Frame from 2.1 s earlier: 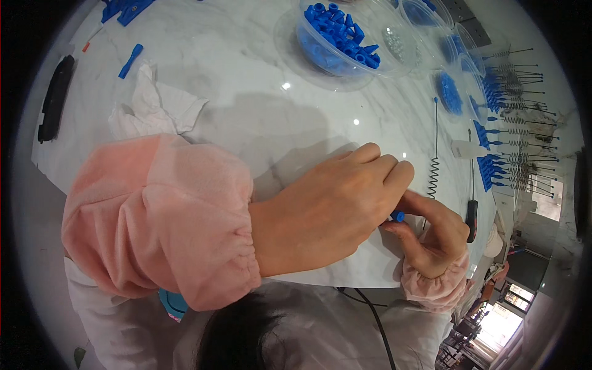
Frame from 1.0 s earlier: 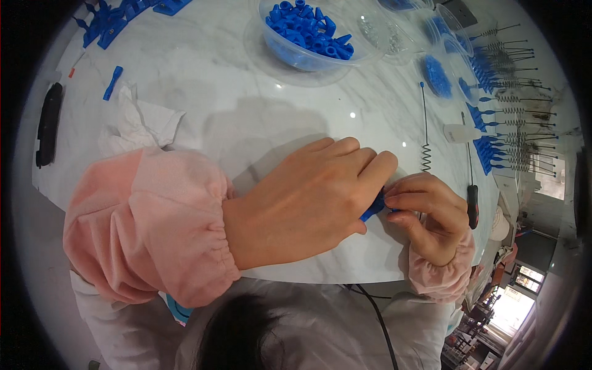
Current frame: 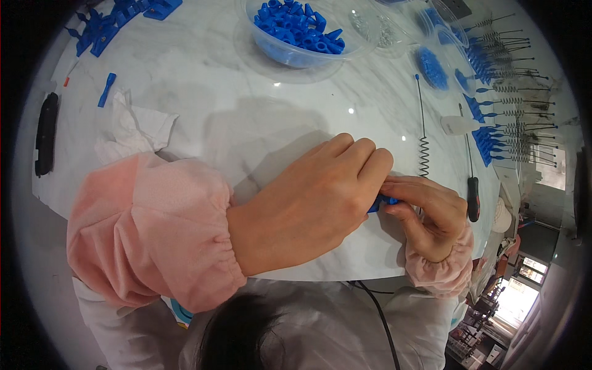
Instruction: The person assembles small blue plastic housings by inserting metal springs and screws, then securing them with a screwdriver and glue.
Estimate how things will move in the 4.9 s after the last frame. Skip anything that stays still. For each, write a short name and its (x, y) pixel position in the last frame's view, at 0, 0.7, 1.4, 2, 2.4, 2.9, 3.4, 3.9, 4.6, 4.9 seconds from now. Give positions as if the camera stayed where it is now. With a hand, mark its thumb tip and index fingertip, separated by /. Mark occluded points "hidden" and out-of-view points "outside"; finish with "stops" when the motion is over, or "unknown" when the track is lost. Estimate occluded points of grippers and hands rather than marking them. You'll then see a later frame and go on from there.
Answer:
blue plastic base with socket: (378, 202) (365, 199) stops
blue plastic cone cap: hidden hidden hidden hidden hidden hidden hidden hidden outside (122, 189)
left hand: (351, 209)/(378, 178) (370, 234)/(406, 206) outside/(369, 348) (262, 171)/(302, 152) (318, 41)/(323, 26) outside (360, 2)/outside (283, 30)/(301, 26) outside (123, 191)/(124, 172)
right hand: (386, 211)/(382, 190) (407, 211)/(406, 185) (419, 163)/(431, 143) (415, 171)/(419, 152) (410, 160)/(414, 141) (401, 160)/(407, 139) (404, 159)/(410, 137) (405, 157)/(409, 137) (406, 160)/(410, 137) (408, 158)/(410, 142)

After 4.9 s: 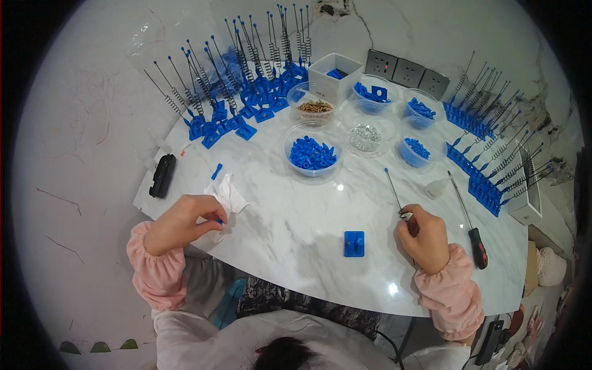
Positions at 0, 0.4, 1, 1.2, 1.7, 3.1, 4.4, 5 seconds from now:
black spring rod with blue tip: (403, 216) (421, 212) (437, 279) (435, 286) (437, 284) (395, 229) (399, 218) (399, 218)
blue plastic cone cap: (220, 222) (289, 203) (373, 257) (372, 244) (375, 249) (397, 263) (404, 249) (404, 249)
small white glue bottle: (435, 189) (435, 189) (435, 189) (435, 189) (435, 189) (435, 189) (445, 185) (407, 229)
left hand: (220, 224)/(224, 214) (286, 211)/(293, 204) (368, 263)/(380, 251) (366, 249)/(375, 239) (366, 253)/(374, 241) (358, 234)/(359, 226) (354, 252)/(364, 222) (353, 259)/(358, 243)
right hand: (402, 225)/(404, 213) (420, 220)/(424, 207) (420, 284)/(458, 276) (414, 289)/(453, 285) (413, 285)/(450, 284) (397, 229)/(393, 207) (437, 196)/(442, 183) (400, 242)/(401, 217)

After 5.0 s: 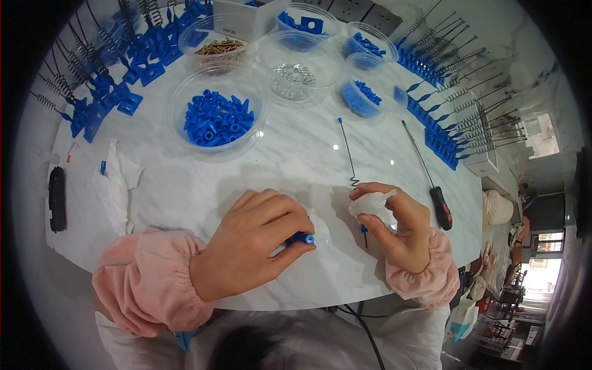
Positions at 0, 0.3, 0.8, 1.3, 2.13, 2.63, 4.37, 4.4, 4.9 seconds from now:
blue plastic base with socket: (299, 239) (301, 237) (309, 232) (314, 226) hidden hidden (305, 225) (305, 225) (307, 228)
black spring rod with blue tip: (354, 181) (354, 181) (354, 181) (354, 181) (354, 181) (354, 181) (358, 191) (359, 192) (366, 211)
blue plastic cone cap: (364, 228) (364, 228) (364, 228) (364, 228) (364, 228) (364, 228) (370, 226) (370, 226) (338, 221)
small white glue bottle: (372, 207) (372, 210) (374, 213) (376, 215) (378, 222) (362, 222) (386, 158) stops
left hand: (303, 251)/(307, 234) (301, 247)/(303, 232) (304, 237)/(308, 225) (304, 234)/(306, 221) (305, 233)/(304, 222) (306, 234)/(305, 221) (296, 232)/(299, 222) stops
right hand: (360, 220)/(360, 189) (362, 219)/(361, 190) (384, 220)/(381, 196) (398, 229)/(391, 204) (407, 222)/(395, 213) (385, 245)/(396, 214) (369, 219)/(369, 180) (372, 220)/(372, 180) (367, 223)/(413, 167)

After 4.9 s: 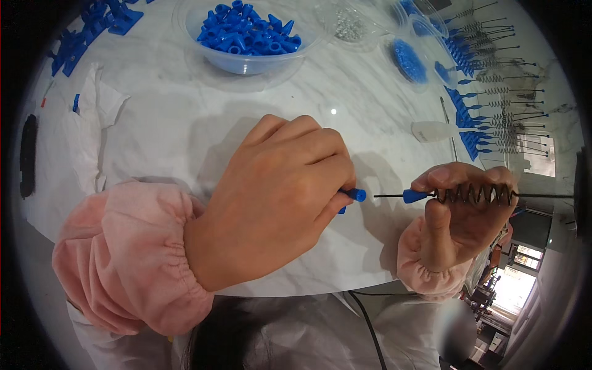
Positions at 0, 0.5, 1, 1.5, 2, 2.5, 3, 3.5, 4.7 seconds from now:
blue plastic base with socket: (348, 197) (352, 199) (351, 197) (355, 198) (357, 193) (360, 195) (365, 187) (373, 186) (376, 189)
black spring rod with blue tip: (475, 194) (472, 219) (467, 217) (468, 227) (466, 225) (459, 217) (464, 203) (467, 197) (470, 198)
blue plastic cone cap: (413, 196) (407, 204) (403, 202) (404, 208) (404, 204) (396, 200) (392, 189) stops
left hand: (329, 202)/(342, 190) (327, 202)/(343, 189) (327, 199)/(342, 189) (330, 199)/(343, 188) (330, 195)/(343, 187) (334, 195)/(343, 186) (341, 190)/(349, 182) unknown
right hand: (433, 203)/(489, 153) (430, 226)/(488, 180) (426, 228)/(483, 182) (425, 230)/(483, 192) (426, 234)/(486, 191) (414, 221)/(466, 180) (391, 199)/(452, 148) (393, 190)/(450, 141) (389, 190)/(416, 156)

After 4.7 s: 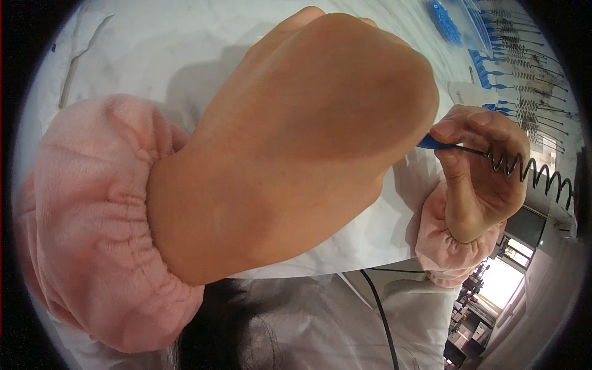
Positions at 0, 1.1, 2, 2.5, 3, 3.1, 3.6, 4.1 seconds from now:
blue plastic base with socket: (423, 142) (419, 142) (412, 136) (409, 133) (377, 118) (374, 112) stops
black spring rod with blue tip: (530, 170) (530, 171) (526, 167) (525, 165) (504, 122) (501, 112) stops
blue plastic cone cap: (439, 143) (437, 144) (432, 139) (430, 136) (423, 114) (421, 107) stops
right hand: (437, 147)/(478, 106) (439, 148)/(471, 106) (442, 151)/(477, 106) (403, 154)/(415, 86) (368, 151)/(403, 78) (368, 146)/(402, 76) (366, 142)/(403, 74) (384, 138)/(410, 78)

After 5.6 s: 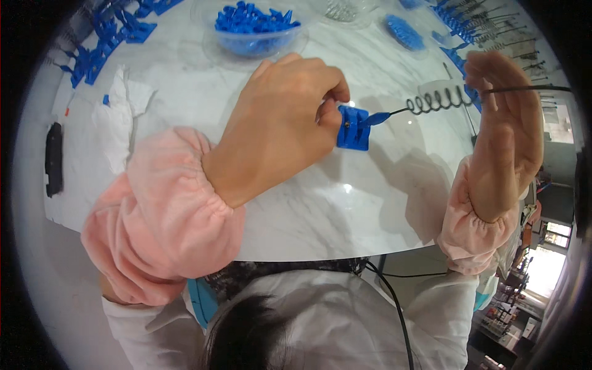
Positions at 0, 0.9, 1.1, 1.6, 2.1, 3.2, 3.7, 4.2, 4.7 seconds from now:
blue plastic base with socket: (353, 129) (368, 132) (395, 137) (505, 157) (506, 144) (465, 78) stops
black spring rod with blue tip: (441, 99) (436, 105) (461, 111) (538, 144) (528, 134) (486, 63) stops
blue plastic cone cap: (382, 117) (394, 122) (423, 127) (518, 152) (514, 140) (475, 72) (473, 74) (479, 75) (479, 75)
left hand: (324, 101)/(340, 95) (324, 107)/(336, 102) (322, 110)/(333, 103) (311, 111)/(325, 106) (303, 108)/(317, 103) (308, 113)/(322, 108) stops
right hand: (502, 122)/(492, 54) (502, 101)/(490, 84) (532, 115)/(519, 96) (573, 156)/(569, 136) (548, 134)/(545, 127) (510, 60)/(506, 54) (507, 60)/(503, 54) (511, 63)/(511, 55) (560, 115)/(564, 114)

